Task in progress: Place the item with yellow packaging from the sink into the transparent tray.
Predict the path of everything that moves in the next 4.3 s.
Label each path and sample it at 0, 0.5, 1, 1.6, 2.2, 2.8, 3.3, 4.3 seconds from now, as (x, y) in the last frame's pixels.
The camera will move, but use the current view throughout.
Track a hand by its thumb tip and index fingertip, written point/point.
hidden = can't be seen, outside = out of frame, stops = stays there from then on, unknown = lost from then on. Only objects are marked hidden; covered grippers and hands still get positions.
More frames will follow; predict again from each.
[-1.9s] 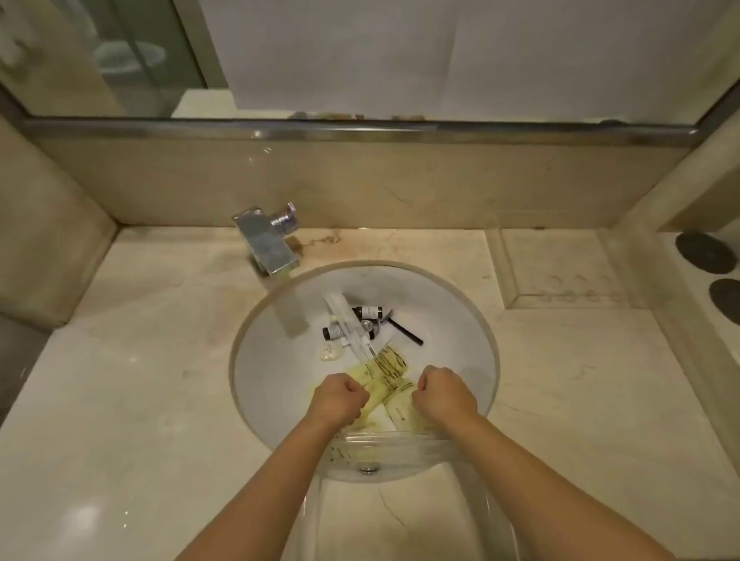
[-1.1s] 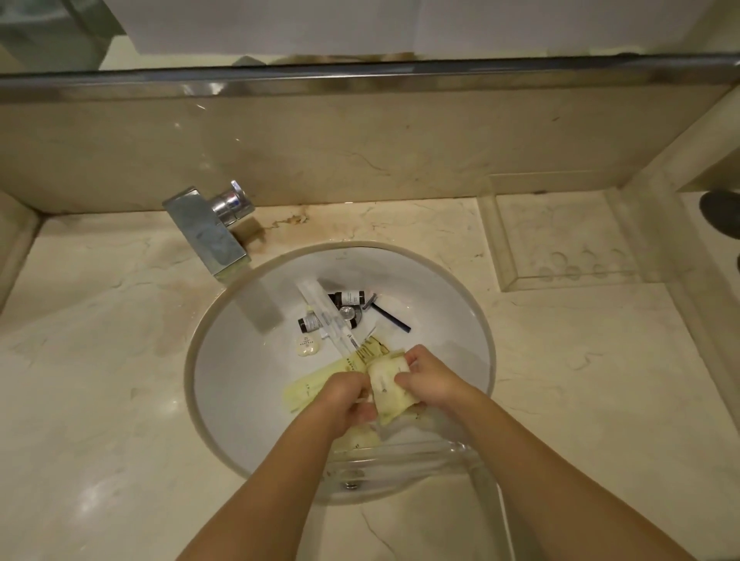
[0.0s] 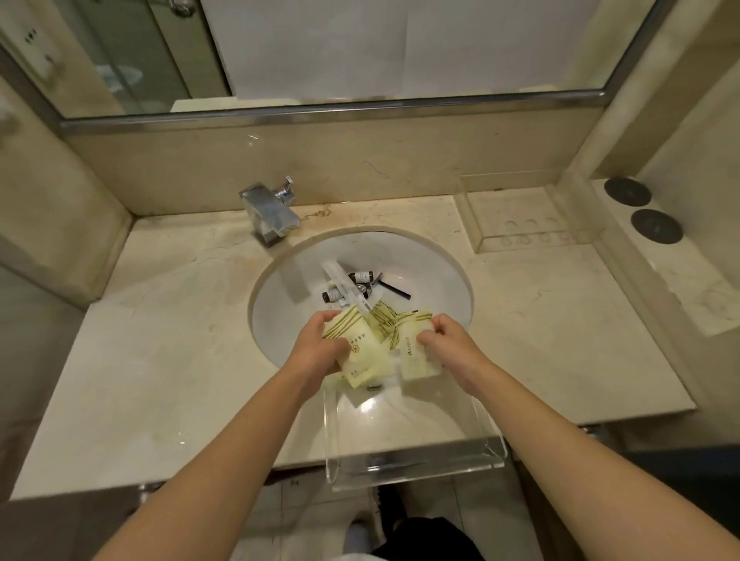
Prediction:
square yellow packet: (360, 347) (371, 391) (376, 440) (383, 439) (375, 452) stops
square yellow packet: (417, 346) (421, 380) (433, 436) (431, 437) (443, 443) stops
square yellow packet: (362, 366) (362, 366) (362, 366) (362, 366) (362, 366) (362, 366) (379, 352) (382, 359)
left hand: (348, 350)/(346, 317) (350, 398)/(356, 364) (360, 430)/(365, 417) (366, 445)/(371, 406) (337, 338)/(336, 340) (348, 347)/(345, 357) (355, 366)/(353, 356) (363, 371)/(367, 376)
right hand: (420, 338)/(429, 337) (403, 401)/(425, 385) (433, 424)/(420, 410) (416, 430)/(416, 405) (433, 331)/(435, 337) (413, 331)/(414, 338) (417, 345)/(416, 354) (426, 335)/(419, 338)

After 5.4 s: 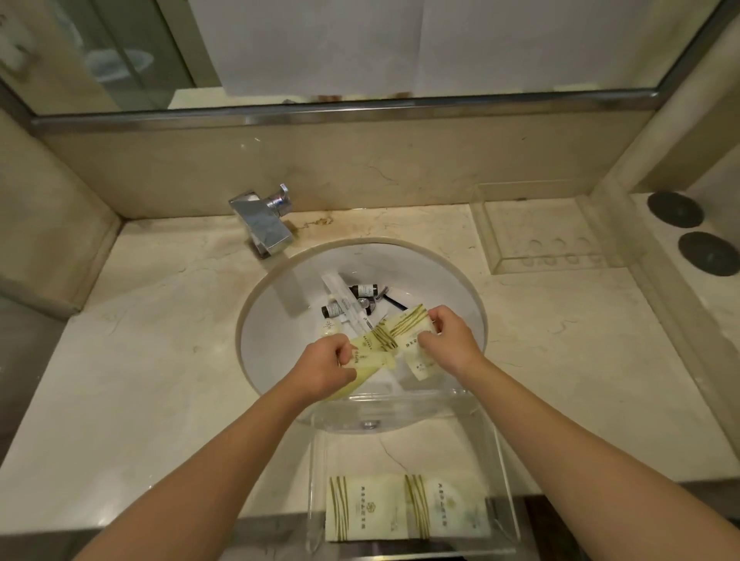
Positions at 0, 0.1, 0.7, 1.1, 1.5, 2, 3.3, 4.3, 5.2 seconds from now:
square yellow packet: (368, 359) (368, 366) (378, 460) (376, 485) (369, 501) stops
square yellow packet: (417, 342) (420, 349) (448, 453) (451, 489) (446, 499) (447, 495) (440, 494) stops
long yellow packet: hidden hidden hidden hidden hidden hidden (360, 350) (363, 314) (366, 360)
long yellow packet: hidden hidden hidden hidden hidden hidden (372, 355) (372, 345) (394, 342)
left hand: (347, 372)/(341, 362) (359, 388)/(344, 375) (359, 438)/(372, 430) (344, 461)/(368, 463) (354, 484)/(366, 476) (360, 494)/(368, 462) (348, 373)/(334, 353) (360, 349)/(358, 337) (403, 401)/(402, 401)
right hand: (422, 333)/(420, 322) (425, 340)/(422, 329) (437, 443)/(430, 435) (443, 480)/(428, 478) (431, 495)/(417, 475) (430, 508)/(429, 462) (391, 346)/(394, 336) (394, 316)/(390, 330) (384, 339)/(406, 334)

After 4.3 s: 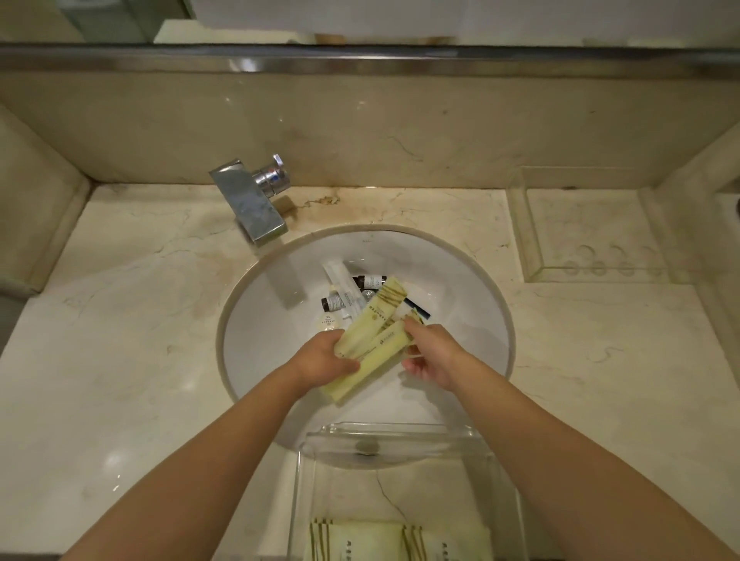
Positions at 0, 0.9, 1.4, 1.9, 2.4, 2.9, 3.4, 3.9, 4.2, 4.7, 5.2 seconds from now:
long yellow packet: (368, 322) (366, 406) (346, 470) (378, 523) (384, 512) (382, 497) (375, 515) (372, 520) (367, 518) (375, 516) (390, 518)
long yellow packet: (376, 359) (405, 374) (396, 445) (403, 465) (410, 458) (416, 457) (391, 474) (388, 472) (380, 467) (388, 471) (401, 476)
left hand: (361, 364)/(360, 348) (410, 462)/(409, 457) (332, 465)/(364, 429) (326, 494)/(346, 462) (320, 471)/(335, 465) (309, 455)/(322, 462) (324, 464)/(318, 455) (332, 488)/(320, 461) stops
right hand: (404, 326)/(398, 341) (391, 378)/(420, 376) (383, 496)/(390, 463) (413, 492)/(399, 484) (426, 484)/(416, 454) (434, 480)/(422, 446) (389, 515)/(385, 462) (397, 497)/(391, 469) (395, 493)/(383, 473) (404, 497)/(400, 476) (406, 548)/(431, 524)

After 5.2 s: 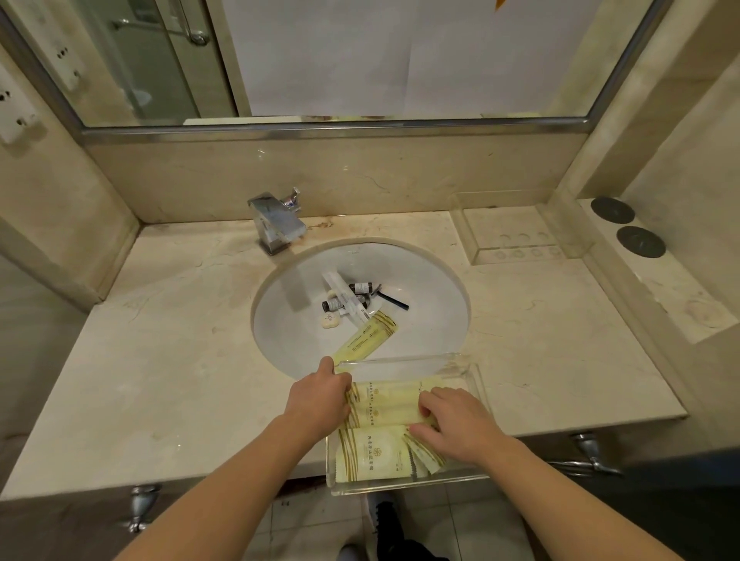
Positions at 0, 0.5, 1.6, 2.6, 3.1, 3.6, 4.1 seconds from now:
long yellow packet: (365, 339) (365, 339) (365, 339) (367, 330) (378, 336) (383, 317) (389, 342)
left hand: (348, 399)/(343, 387) (346, 398)/(339, 390) (329, 351)/(327, 349) (346, 346)/(346, 354) (369, 348)/(375, 345) (347, 302)/(343, 288) (340, 335)/(355, 311)
right hand: (409, 424)/(426, 414) (408, 443)/(428, 418) (416, 359)/(422, 365) (364, 333)/(368, 327) (372, 333)/(367, 337) (385, 315)/(374, 295) (392, 342)/(399, 332)

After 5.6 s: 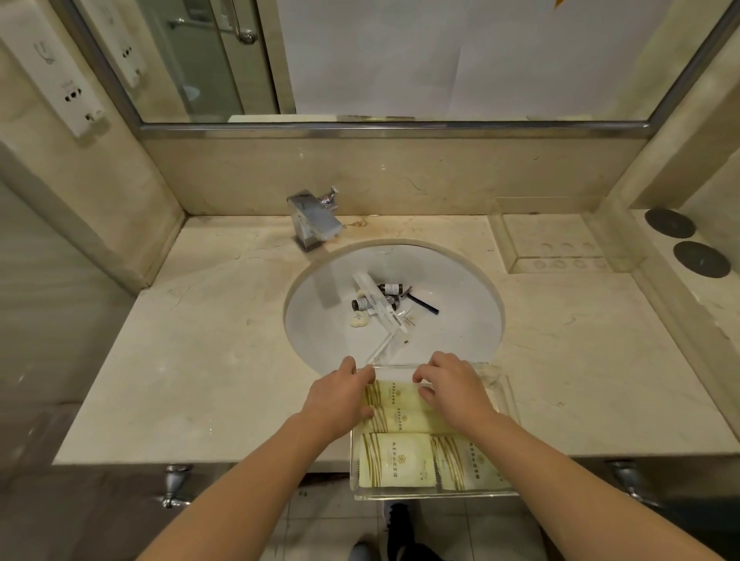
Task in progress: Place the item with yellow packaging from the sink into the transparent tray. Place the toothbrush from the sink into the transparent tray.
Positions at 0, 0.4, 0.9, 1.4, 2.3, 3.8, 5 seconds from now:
toothbrush in clear wrapper: (379, 304) (379, 304) (379, 304) (379, 304) (379, 304) (375, 285) (423, 362)
toothbrush in clear wrapper: (386, 342) (386, 342) (386, 342) (386, 342) (387, 336) (397, 307) (465, 360)
left hand: (375, 407)/(371, 377) (378, 405)/(370, 379) (376, 377)/(367, 366) (353, 333)/(352, 332) (384, 356)/(379, 365) (390, 309)/(391, 324) (411, 373)/(406, 388)
right hand: (420, 389)/(415, 381) (426, 416)/(433, 404) (432, 386)/(432, 385) (462, 328)/(456, 332) (400, 335)/(397, 331) (400, 328)/(388, 320) (467, 357)/(451, 359)

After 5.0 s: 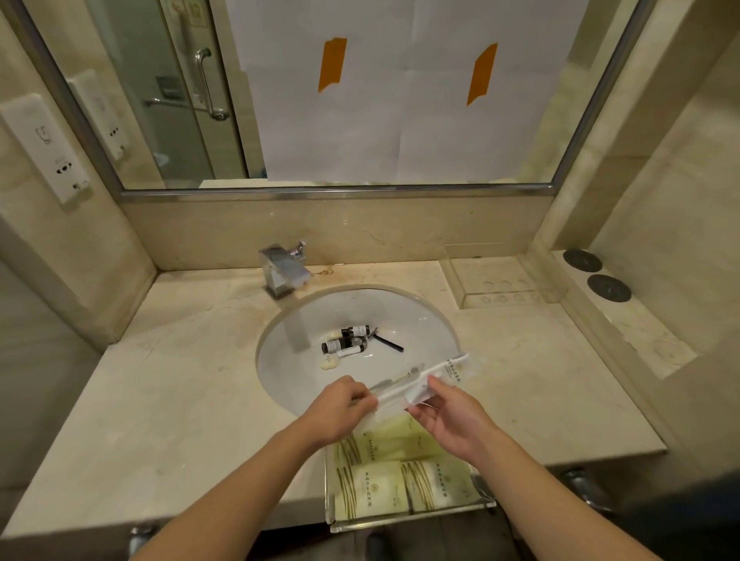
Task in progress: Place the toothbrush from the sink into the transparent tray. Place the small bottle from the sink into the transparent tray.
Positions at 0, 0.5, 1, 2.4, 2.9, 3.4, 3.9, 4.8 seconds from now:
toothbrush in clear wrapper: (387, 387) (370, 373) (356, 383) (394, 414) (393, 418) (390, 416) (386, 412) hidden
toothbrush in clear wrapper: (422, 381) (408, 413) (392, 420) (395, 438) (393, 439) (390, 436) (387, 436) hidden
left hand: (377, 397)/(373, 412) (350, 395)/(360, 394) (316, 412)/(332, 387) (352, 437)/(358, 417) (354, 436)/(360, 417) (353, 425)/(358, 417) (346, 386)/(349, 381) (327, 352)/(323, 347)
right hand: (424, 378)/(411, 382) (461, 396)/(458, 400) (443, 414)/(449, 407) (434, 422)/(440, 393) (432, 419)/(433, 399) (434, 418)/(431, 402) (428, 385)/(425, 382) (376, 342)/(373, 336)

